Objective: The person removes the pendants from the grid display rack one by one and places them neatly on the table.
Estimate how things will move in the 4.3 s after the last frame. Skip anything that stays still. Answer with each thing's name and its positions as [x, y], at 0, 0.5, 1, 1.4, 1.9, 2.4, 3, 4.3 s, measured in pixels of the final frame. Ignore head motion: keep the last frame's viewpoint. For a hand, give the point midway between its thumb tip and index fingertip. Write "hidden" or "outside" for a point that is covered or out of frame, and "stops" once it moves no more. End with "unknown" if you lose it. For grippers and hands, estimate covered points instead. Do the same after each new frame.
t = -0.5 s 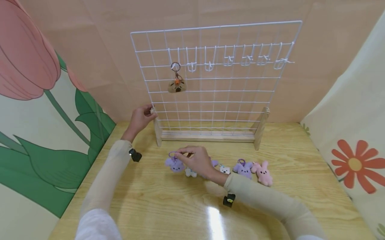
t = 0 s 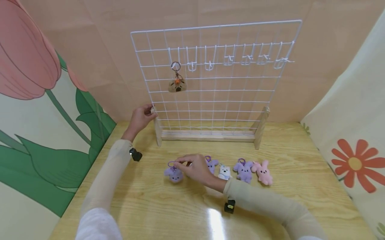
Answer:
purple plush keychain: [174, 175] [176, 172] [178, 170] stops
right hand: [181, 164] [184, 160] [185, 157] [186, 156] [187, 157] [187, 158] [189, 141] [189, 80]

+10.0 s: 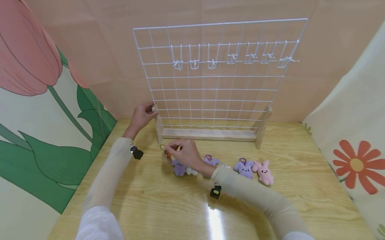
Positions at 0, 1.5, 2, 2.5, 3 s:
brown capybara keychain: [167, 159] [160, 171] [162, 168] stops
right hand: [172, 149] [166, 160] [169, 156] stops

